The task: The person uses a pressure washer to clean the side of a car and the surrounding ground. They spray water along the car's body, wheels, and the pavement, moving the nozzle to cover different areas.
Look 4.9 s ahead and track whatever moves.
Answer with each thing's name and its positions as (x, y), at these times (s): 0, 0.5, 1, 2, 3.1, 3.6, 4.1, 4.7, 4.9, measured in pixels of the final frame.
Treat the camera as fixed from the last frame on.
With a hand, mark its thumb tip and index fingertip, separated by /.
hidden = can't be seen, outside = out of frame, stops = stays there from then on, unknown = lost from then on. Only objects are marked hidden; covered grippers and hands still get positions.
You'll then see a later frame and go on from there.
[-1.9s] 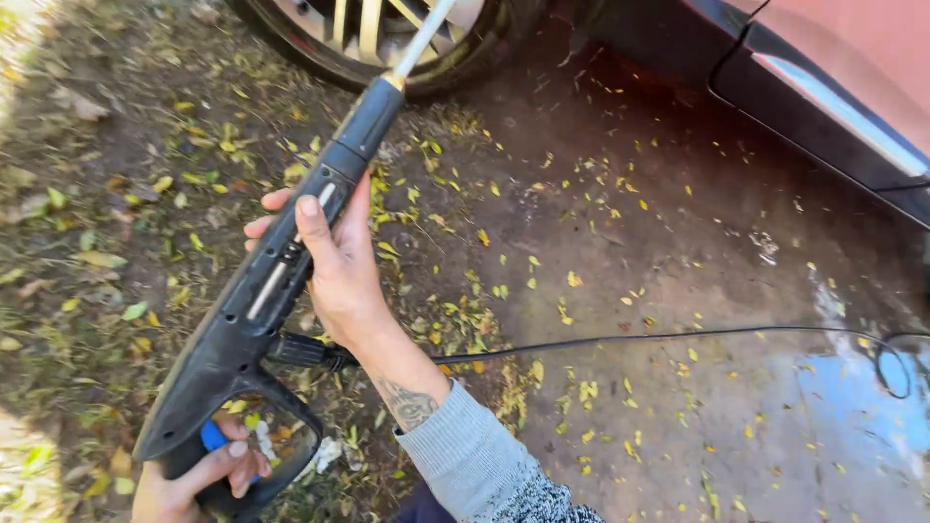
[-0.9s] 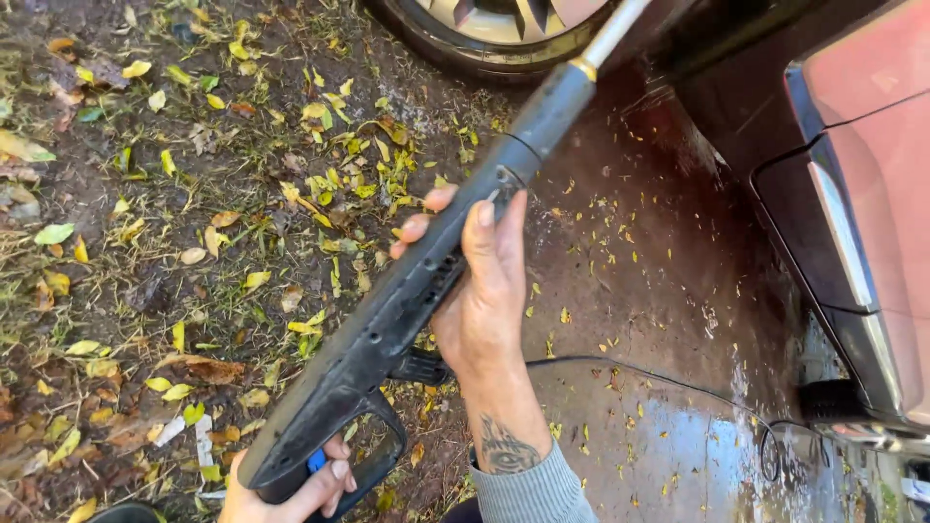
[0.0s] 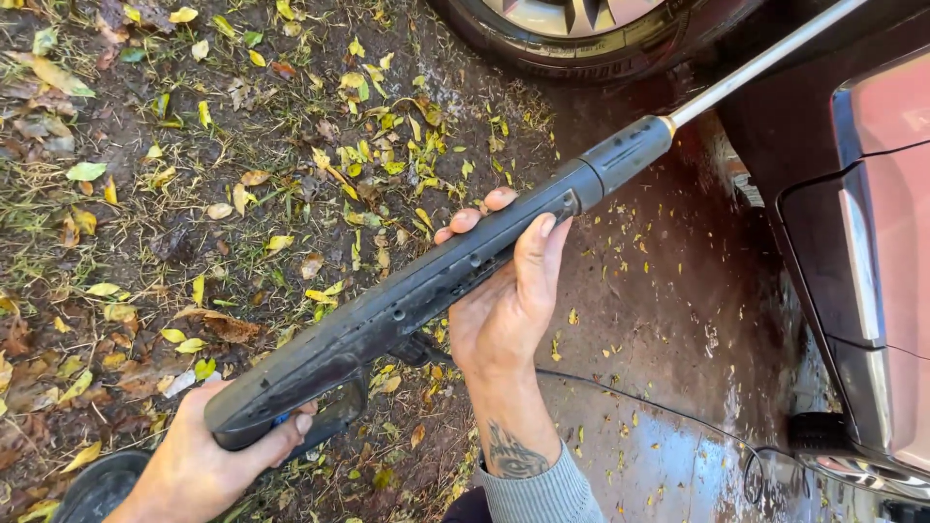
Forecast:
black pressure washer gun with metal lance: (472, 256) (475, 256) (480, 256) (470, 257) (447, 256) (474, 250) (525, 236) (551, 226) (546, 217)
left hand: (302, 433)/(306, 409) (320, 440)/(320, 422) (346, 451)/(346, 432) (309, 445)/(313, 425) (275, 430)/(274, 410) (272, 472)/(274, 422) (298, 483)/(289, 415) (322, 476)/(315, 409) (310, 478)/(305, 417)
right hand: (553, 223)/(534, 189) (547, 223)/(531, 184) (556, 217)/(535, 180) (541, 229)/(522, 192) (533, 225)/(504, 192) (558, 213)/(537, 162) (615, 201)/(578, 142) (644, 189)/(598, 136) (637, 183)/(592, 126)

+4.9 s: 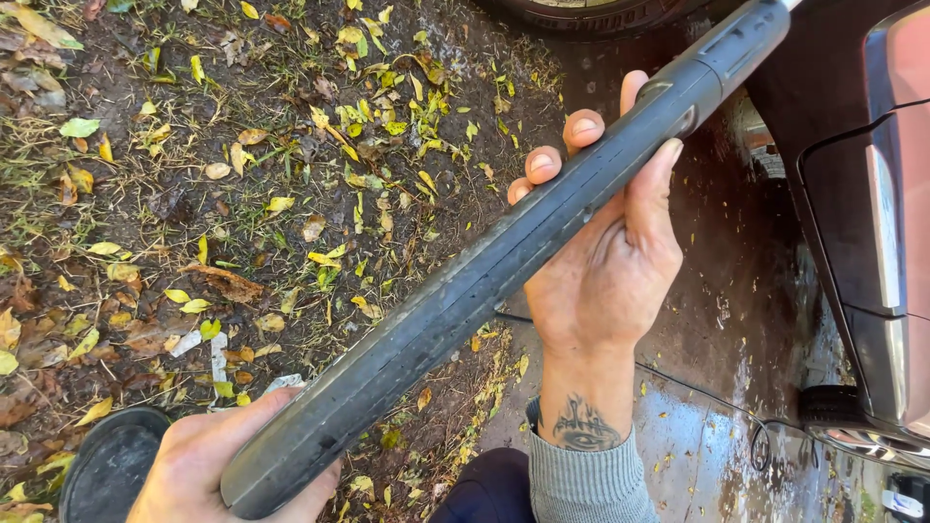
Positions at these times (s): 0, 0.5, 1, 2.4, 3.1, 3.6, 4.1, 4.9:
black pressure washer gun with metal lance: (574, 196) (532, 213) (542, 211) (452, 220) (371, 260) (392, 252) (521, 233) (671, 339)
left hand: (324, 465)/(317, 404) (323, 471)/(328, 412) (313, 448)/(317, 391) (201, 451)/(212, 399) (116, 515)/(124, 449) (147, 511)/(140, 442) (242, 467)/(264, 426) outside
right hand: (680, 158)/(631, 93) (634, 162)/(589, 106) (650, 169)/(611, 114) (553, 178)/(519, 131) (444, 199)/(418, 192) (459, 192)/(432, 185) (632, 182)/(609, 102) (859, 249)/(807, 204)

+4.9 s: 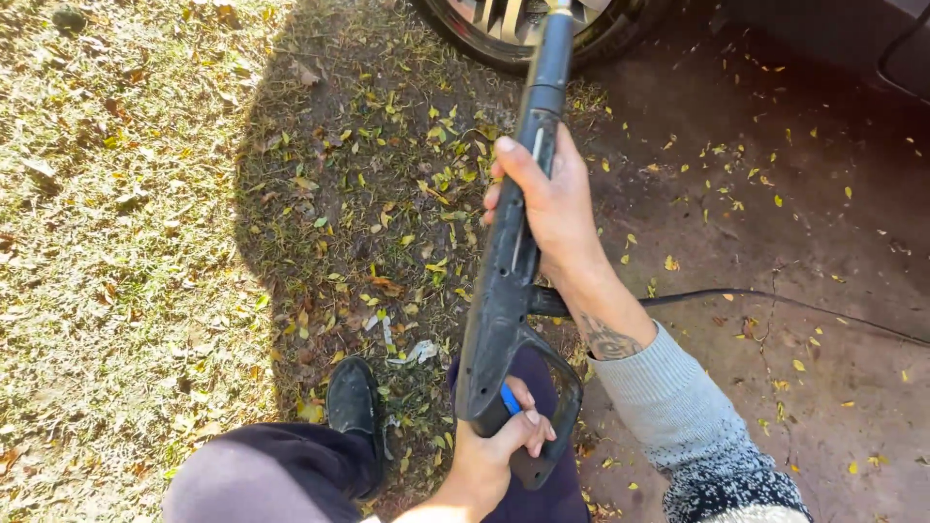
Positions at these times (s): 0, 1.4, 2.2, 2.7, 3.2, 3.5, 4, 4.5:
black pressure washer gun with metal lance: (520, 218) (585, 164) (519, 181) (518, 179) (525, 161) (496, 171) (484, 177) (498, 162)
left hand: (532, 412)/(524, 403) (614, 418)/(601, 383) (592, 372)/(584, 351) (592, 372)/(583, 353) (597, 360)/(588, 343) (598, 359)/(586, 341) (594, 354)/(580, 334) (598, 348)/(588, 331)
right hand: (501, 144)/(519, 140) (583, 40)/(581, 57) (479, 115)/(500, 69) (477, 117)/(502, 69) (481, 92)/(506, 38) (446, 116)/(463, 68) (432, 121)/(447, 69) (451, 105)/(467, 70)

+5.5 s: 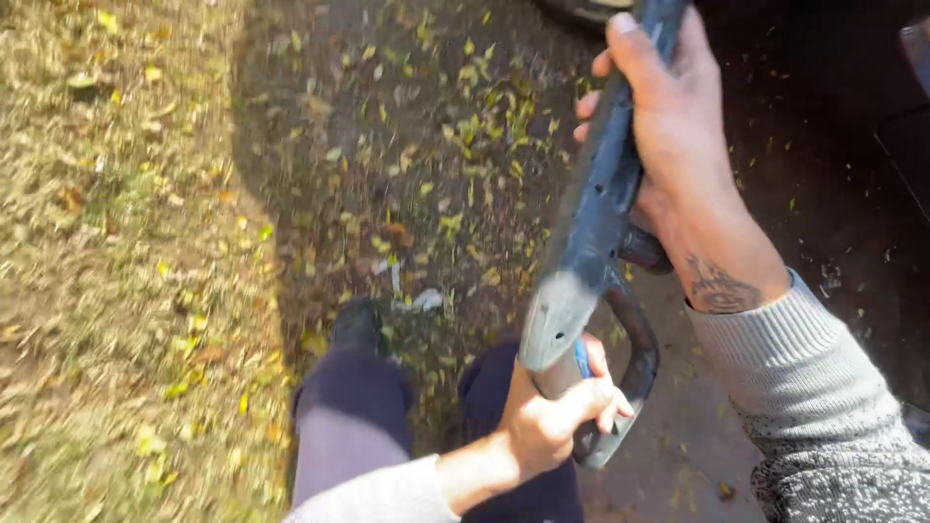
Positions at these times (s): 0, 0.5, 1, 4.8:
black pressure washer gun with metal lance: (618, 131) (611, 221) (614, 265) (524, 214)
right hand: (614, 28)/(626, 24) (588, 159)/(604, 132) (623, 157)/(618, 153) (509, 185)/(513, 178)

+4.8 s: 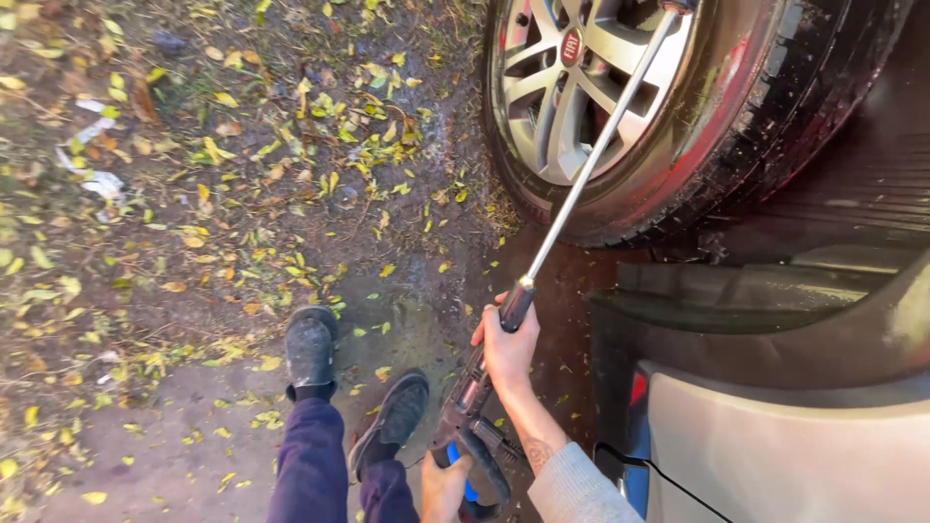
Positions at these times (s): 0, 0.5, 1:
black pressure washer gun with metal lance: (487, 363) (491, 372) (501, 329)
right hand: (488, 308)/(498, 301) (499, 315)/(510, 307) (505, 251)/(519, 240)

